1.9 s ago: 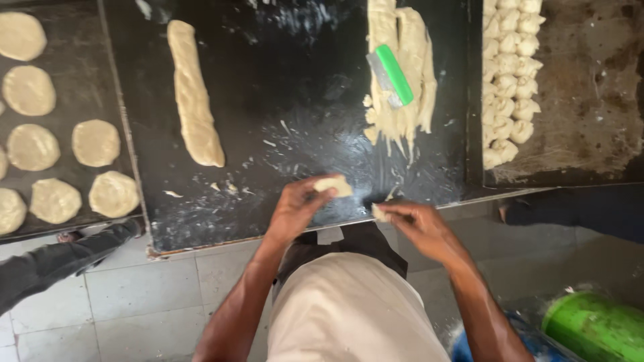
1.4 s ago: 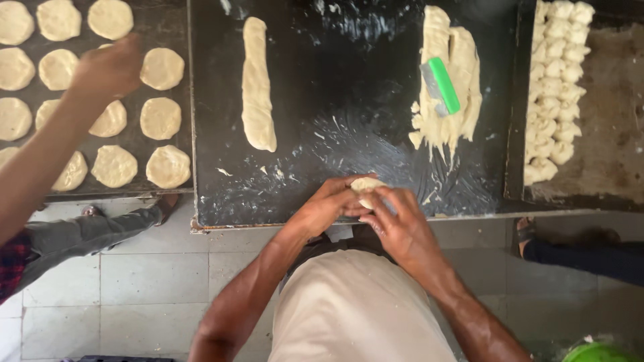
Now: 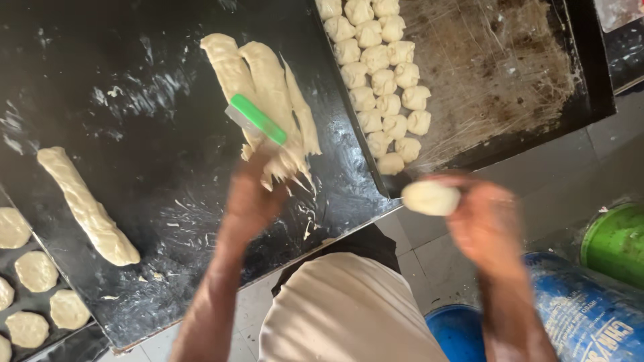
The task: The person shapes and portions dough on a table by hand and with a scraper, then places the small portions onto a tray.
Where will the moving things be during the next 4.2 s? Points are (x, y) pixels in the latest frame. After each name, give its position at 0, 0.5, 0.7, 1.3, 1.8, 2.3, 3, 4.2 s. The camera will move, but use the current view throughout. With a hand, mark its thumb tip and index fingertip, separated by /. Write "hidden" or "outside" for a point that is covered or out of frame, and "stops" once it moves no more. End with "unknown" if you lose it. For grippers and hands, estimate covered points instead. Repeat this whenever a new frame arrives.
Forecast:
green-handled dough scraper: (256, 121) (252, 120) (272, 121) (163, 176) (175, 166) (175, 166) (175, 166) (195, 275)
flat dough strip: (233, 80) (233, 80) (233, 80) (257, 141) (290, 232) (237, 270) (244, 268) (199, 324)
small dough portion: (431, 198) (425, 158) stops
left hand: (286, 180)/(281, 146) (241, 90)/(218, 97) (263, 106)/(255, 106) (148, 191)/(106, 181) (290, 198)/(299, 176) (257, 284)/(219, 244) (220, 294)/(189, 262) (191, 324)/(161, 299)
right hand: (449, 202)/(437, 191) (414, 163)/(435, 112) (427, 107)/(431, 71) (228, 119)/(232, 79) (311, 255)/(296, 204) (327, 247)/(312, 212) (295, 269)/(304, 210) (165, 276)/(156, 259)

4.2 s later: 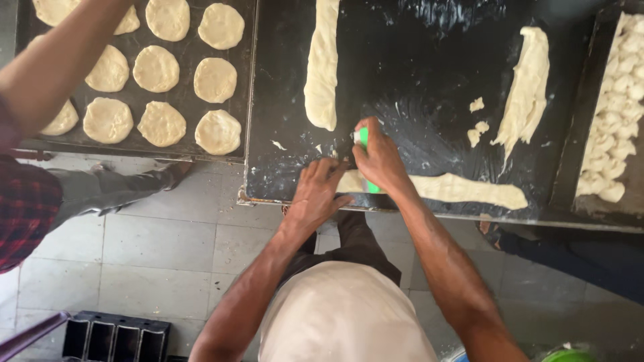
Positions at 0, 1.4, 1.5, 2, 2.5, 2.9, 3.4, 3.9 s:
green-handled dough scraper: (368, 161) (545, 137) (593, 140) (597, 49) stops
small dough portion: hidden (370, 150) (369, 142) (418, 134) (466, 161) (439, 156) (423, 163) (447, 150)
left hand: (350, 202)/(347, 161) (391, 154)/(389, 135) (393, 147)/(383, 128) (444, 137)/(435, 120) (489, 157)/(505, 136) (450, 145)/(467, 136) (428, 164)/(440, 147) (467, 143)/(472, 136)
right hand: (356, 144)/(361, 124) (514, 147)/(539, 129) (551, 158)/(579, 142) (572, 109)/(563, 92) (504, 167)/(511, 149) (460, 178)/(468, 152) (443, 163)/(441, 152) (472, 154)/(474, 140)

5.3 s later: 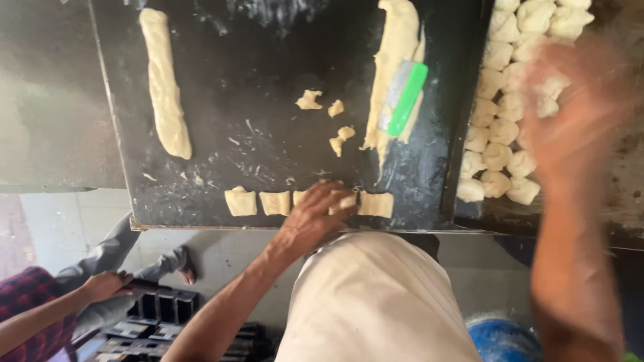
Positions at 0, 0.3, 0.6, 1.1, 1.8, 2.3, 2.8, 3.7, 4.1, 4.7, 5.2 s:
small dough portion: (344, 203) (325, 182) (279, 191) (301, 204) (333, 206) (403, 156) outside (606, 9) stops
small dough portion: (376, 204) (376, 204) (376, 204) (376, 204) (376, 204) (376, 204) (376, 204) (382, 194) (306, 225) (312, 213) (306, 236)
dough scrap: (336, 108) (336, 108) (304, 139) hidden hidden hidden hidden hidden hidden hidden hidden
dough scrap: (341, 140) (321, 160) (312, 138) hidden hidden hidden hidden hidden hidden hidden hidden
left hand: (343, 222)/(354, 206) (301, 188)/(312, 179) (261, 206)/(268, 187) (285, 222)/(285, 184) (331, 199)/(337, 183) (392, 150)/(407, 148) (403, 81)/(419, 71) (368, 209)/(385, 198) (305, 228)/(315, 217) (313, 218)/(318, 194) (305, 231)/(326, 215)

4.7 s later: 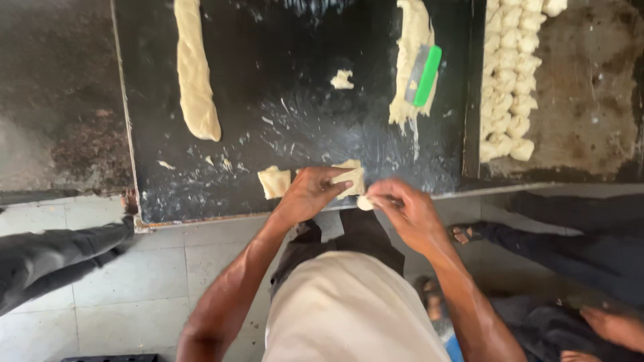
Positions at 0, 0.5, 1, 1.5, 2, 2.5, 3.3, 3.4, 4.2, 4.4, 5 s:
small dough portion: (348, 181) (356, 195) (386, 151) (536, 57) outside stops
small dough portion: (348, 166) (348, 166) (348, 166) (348, 166) (324, 160) (300, 156) (289, 166) (284, 178) (328, 165) (328, 146) (262, 99)
dough scrap: (342, 79) (342, 79) (342, 79) (342, 79) (342, 79) (314, 82) hidden hidden hidden hidden hidden
left hand: (350, 185)/(349, 164) (350, 194)/(367, 177) (383, 161)/(387, 144) (420, 94)/(432, 75) (325, 184)/(332, 168) (293, 166)/(283, 143) (281, 172)/(300, 156) (278, 182)/(295, 163) (320, 167)/(323, 157) (314, 158)/(326, 152) (512, 329)/(519, 304)
right hand: (379, 196)/(378, 186) (360, 211)/(364, 193) (393, 178)/(391, 155) (540, 64)/(525, 55) (547, 3)/outside (316, 92)/(313, 86) (302, 191)/(297, 177) (298, 189)/(298, 176) (335, 170)/(328, 151) (334, 178)/(333, 162) (257, 107)/(254, 105)

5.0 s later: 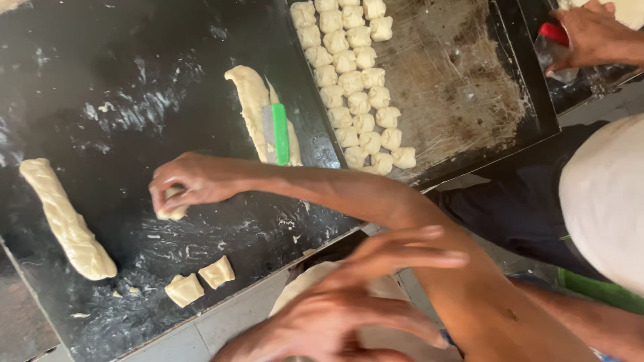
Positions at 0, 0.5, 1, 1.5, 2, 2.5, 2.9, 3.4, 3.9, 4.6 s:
small dough portion: (172, 204) (167, 277) (147, 290) (269, 246) (388, 53) (394, 64) stops
small dough portion: (216, 273) (216, 273) (216, 273) (216, 273) (216, 273) (226, 254) (223, 265) (244, 262) (246, 272) (295, 205)
left hand: outside/(418, 350) outside/(502, 333) (408, 268)/(412, 178) (198, 266)/(197, 241) (144, 273)/(146, 263) (228, 272)/(231, 255) (211, 265)/(223, 242) (246, 266)/(243, 246) (243, 273)/(256, 249) (288, 207)/(303, 198)
right hand: (169, 215)/(167, 213) (158, 289)/(157, 284) (145, 306)/(140, 301) (276, 237)/(263, 230) (395, 37)/(396, 42) (351, 136)/(343, 132) (277, 188)/(271, 173) (291, 263)/(279, 257) (265, 289)/(240, 279) (305, 226)/(293, 218)

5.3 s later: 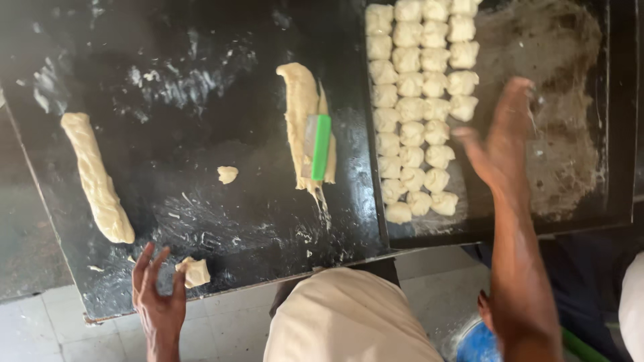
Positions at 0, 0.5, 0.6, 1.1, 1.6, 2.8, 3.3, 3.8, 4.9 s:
long dough log: (97, 179) (97, 179) (97, 179) (97, 179) (97, 179) (97, 179) (97, 179) (97, 179) (268, 258)
small dough portion: (193, 273) (180, 253) (190, 250) (253, 291) (250, 305) (405, 202) (447, 139) stops
dough scrap: (227, 174) (238, 185) (231, 198) hidden hidden hidden hidden hidden hidden
left hand: (183, 264)/(173, 248) (168, 260)/(182, 241) (179, 262)/(195, 240) (260, 286)/(271, 265) (253, 318)/(251, 290) (343, 227)/(358, 208) (194, 255)/(202, 240) (140, 288)/(149, 274) (217, 265)/(218, 252)
right hand: (471, 118)/(511, 78) (253, 183)/(251, 165) (245, 195)/(244, 187) (252, 299)/(245, 284) (266, 306)/(259, 279) (435, 183)/(409, 181) (457, 182)/(515, 116) (202, 230)/(198, 192) (338, 224)/(355, 206)

